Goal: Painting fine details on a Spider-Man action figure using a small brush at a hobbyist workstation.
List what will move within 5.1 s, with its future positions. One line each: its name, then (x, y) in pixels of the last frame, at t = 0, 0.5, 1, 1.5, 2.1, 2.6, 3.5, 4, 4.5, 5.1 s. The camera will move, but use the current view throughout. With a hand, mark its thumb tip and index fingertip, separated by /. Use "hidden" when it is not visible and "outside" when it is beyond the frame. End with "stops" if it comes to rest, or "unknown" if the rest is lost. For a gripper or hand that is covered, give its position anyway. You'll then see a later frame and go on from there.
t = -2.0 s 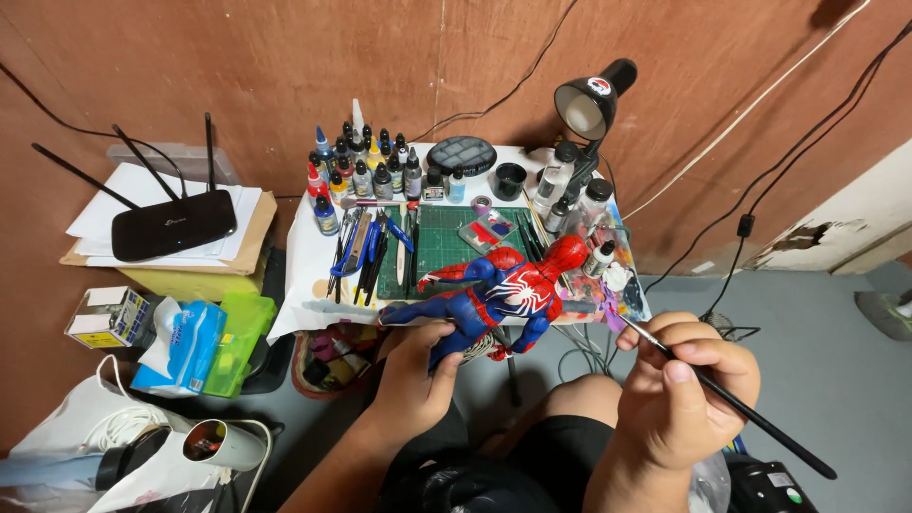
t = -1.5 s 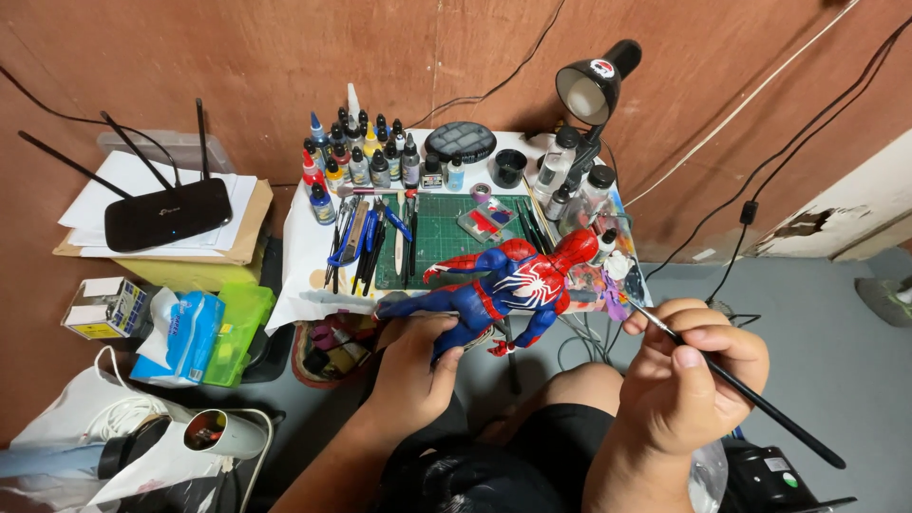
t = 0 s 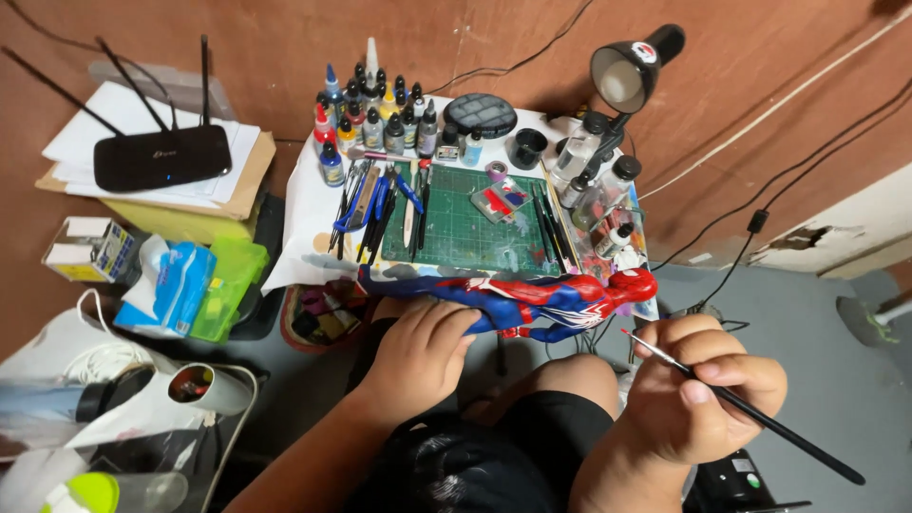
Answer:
Spider-Man action figure: (522, 302) (516, 302) (518, 296) (514, 299) (505, 181) (490, 115) (514, 139) (509, 140) (496, 118) (509, 131)
black-handled fine paintbrush: (744, 408) (734, 404) (741, 437) (743, 447) (725, 432) (734, 431) (738, 438) (741, 437) (729, 430) (732, 430)
left hand: (466, 335)/(475, 316) (463, 333)/(477, 319) (469, 321)/(460, 323) (461, 324)/(455, 315) (461, 260)/(456, 221) (482, 218)/(467, 189) (498, 237)/(495, 203) (504, 242)/(493, 201) (502, 216)/(476, 183) (513, 229)/(491, 192)
right hand: (690, 385)/(707, 378) (684, 385)/(703, 379) (687, 421)/(703, 411) (687, 434)/(702, 421) (683, 425)/(702, 414) (690, 424)/(703, 412) (689, 426)/(698, 413) (686, 424)/(700, 411) (689, 422)/(702, 411) (681, 416)/(696, 405)

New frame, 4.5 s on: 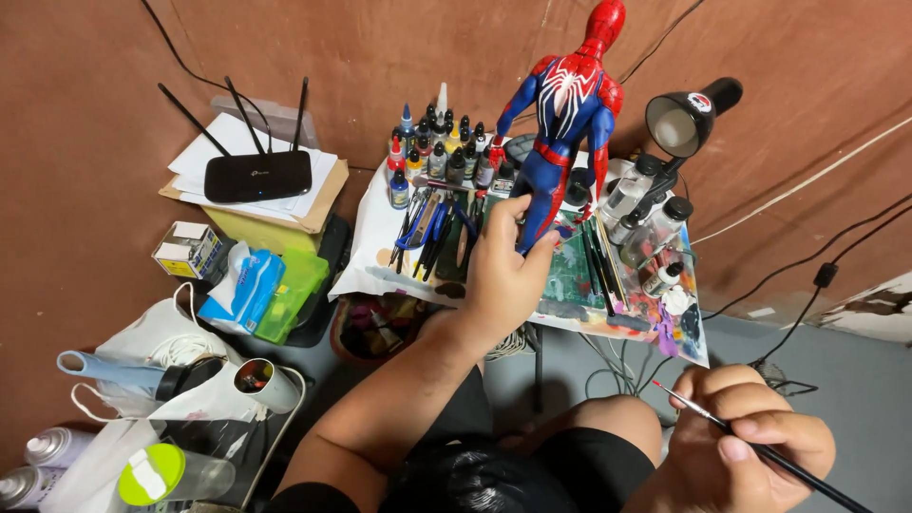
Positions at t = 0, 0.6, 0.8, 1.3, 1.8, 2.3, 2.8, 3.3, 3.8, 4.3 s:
Spider-Man action figure: (553, 151) (564, 163) (572, 175) (536, 172) (522, 210) (529, 233) (567, 282) (578, 296) (581, 295) (562, 293)
black-handled fine paintbrush: (767, 452) (771, 454) (780, 462) (799, 465) (734, 436) (729, 448) (712, 367) (699, 384) (689, 390) (728, 423)
left hand: (553, 238)/(530, 207) (562, 250)/(543, 216) (553, 254)/(557, 231) (509, 239)/(523, 217) (499, 258)/(530, 234) (506, 273)/(532, 282) (519, 310)/(553, 314) (522, 319)/(555, 318) (524, 318)/(562, 316) (511, 313)/(547, 298)
right hand: (726, 442)/(740, 431) (719, 436)/(734, 427) (728, 444)/(743, 436) (732, 443)/(745, 429) (671, 416)/(687, 403) (663, 432)/(678, 417) (664, 361)/(663, 348) (658, 375)/(658, 366) (648, 374)/(639, 365) (718, 419)/(714, 407)

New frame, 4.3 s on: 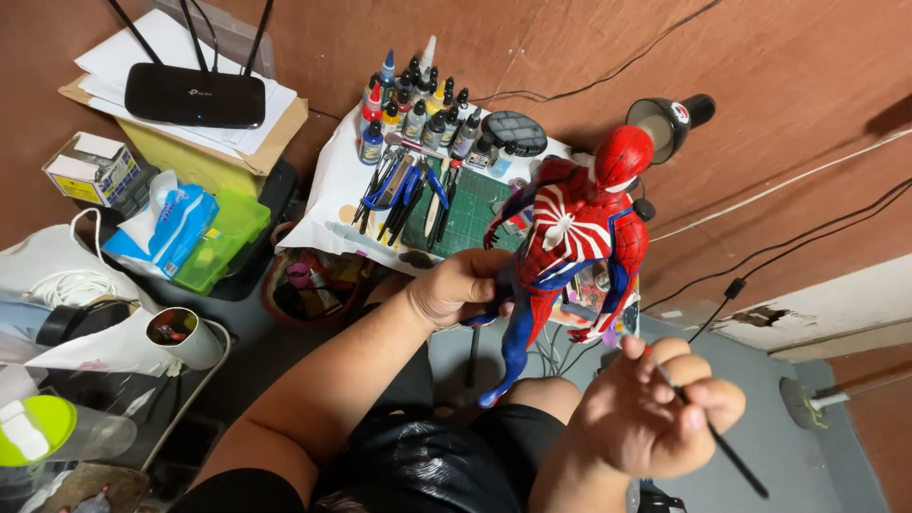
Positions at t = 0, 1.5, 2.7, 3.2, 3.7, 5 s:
black-handled fine paintbrush: (698, 415) (656, 413) (662, 412) stops
left hand: (493, 290)/(527, 280) (506, 300)/(541, 260) (508, 299)/(540, 261) (508, 299)/(538, 259) (508, 298)/(541, 256) (510, 297)/(533, 261)
right hand: (689, 411)/(687, 399) (617, 379)/(627, 376) (621, 376)/(631, 372) (619, 375)/(627, 372) (618, 377)/(628, 372) (624, 382)/(629, 374)

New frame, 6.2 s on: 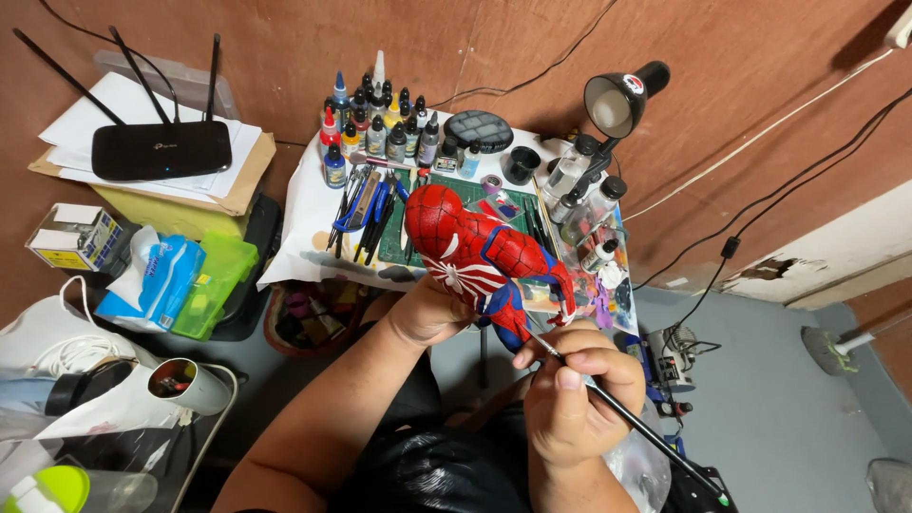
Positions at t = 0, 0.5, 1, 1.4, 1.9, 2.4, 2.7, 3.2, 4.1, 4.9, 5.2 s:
left hand: (476, 307)/(501, 277) (473, 307)/(501, 274) (475, 306)/(502, 282) (476, 308)/(504, 272) (474, 309)/(506, 275) (476, 310)/(506, 276) (476, 311)/(506, 279) (475, 310)/(507, 282) (474, 309)/(505, 287) (467, 293)/(480, 301) (477, 303)/(492, 294)

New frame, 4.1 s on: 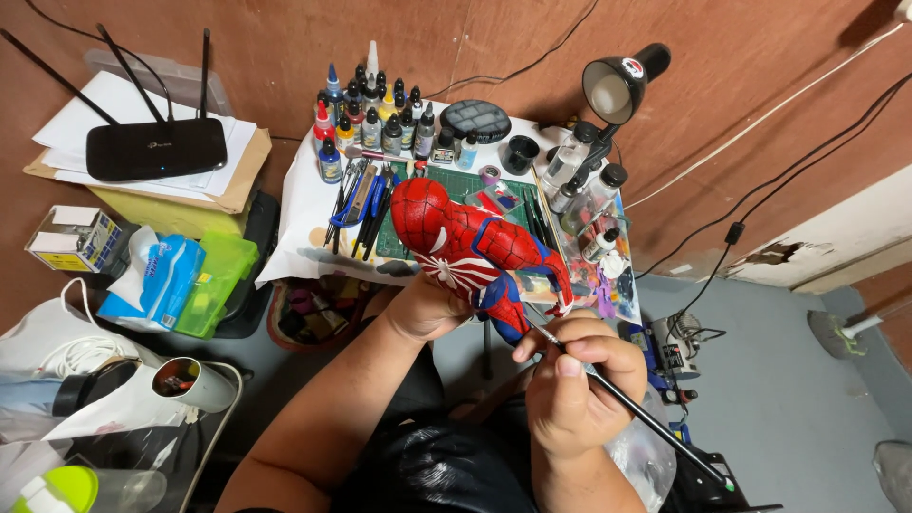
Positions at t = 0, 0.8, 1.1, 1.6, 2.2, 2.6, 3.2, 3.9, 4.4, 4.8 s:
Spider-Man action figure: (484, 278) (475, 261) (473, 266) (470, 252) (472, 225) (473, 223) (486, 222) (503, 218) (507, 219) (510, 223)
black-handled fine paintbrush: (631, 405) (632, 401) (624, 397) (617, 381) (608, 363) (610, 356) (609, 340) (613, 325) (616, 326) (620, 330)
left hand: (471, 303)/(503, 280) (465, 287)/(479, 295) (475, 297)/(490, 287) (459, 285)/(478, 285) (460, 274)/(484, 246) (460, 275)/(493, 247) (463, 278)/(487, 249) (477, 280)/(482, 275) stops
right hand: (568, 357)/(572, 354) (583, 371)/(586, 365) (573, 367)/(578, 362) (567, 356)/(568, 351) (559, 342)/(561, 338) (560, 336)/(561, 330) (571, 326)/(568, 320) (584, 314)/(580, 316) stops

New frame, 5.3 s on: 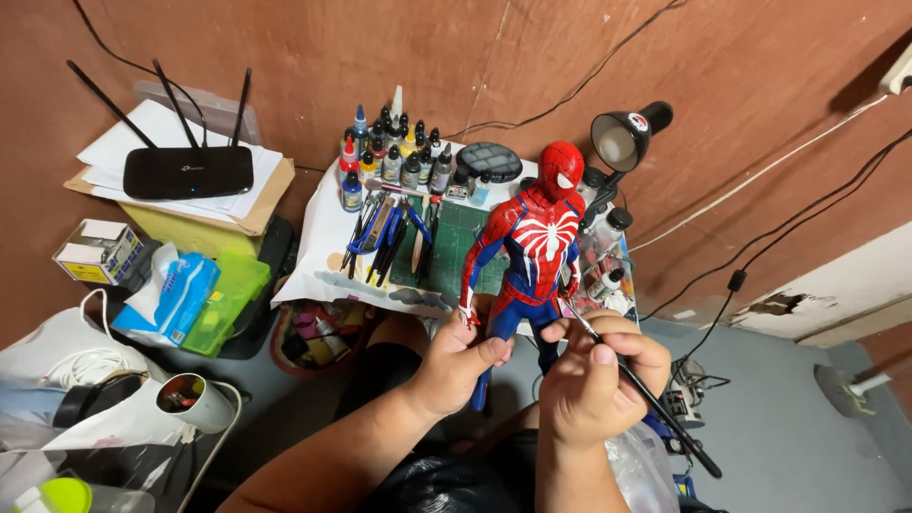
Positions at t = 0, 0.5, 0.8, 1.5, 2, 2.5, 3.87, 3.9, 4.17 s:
black-handled fine paintbrush: (641, 386) (623, 405) (623, 409) (622, 408) (624, 409) (626, 413) (607, 413) stops
right hand: (602, 347)/(608, 345) (583, 354)/(589, 355) (580, 353)/(589, 355) (583, 353)/(587, 354) (584, 357)/(589, 358) (582, 359)/(587, 360) (572, 360)/(579, 359) stops

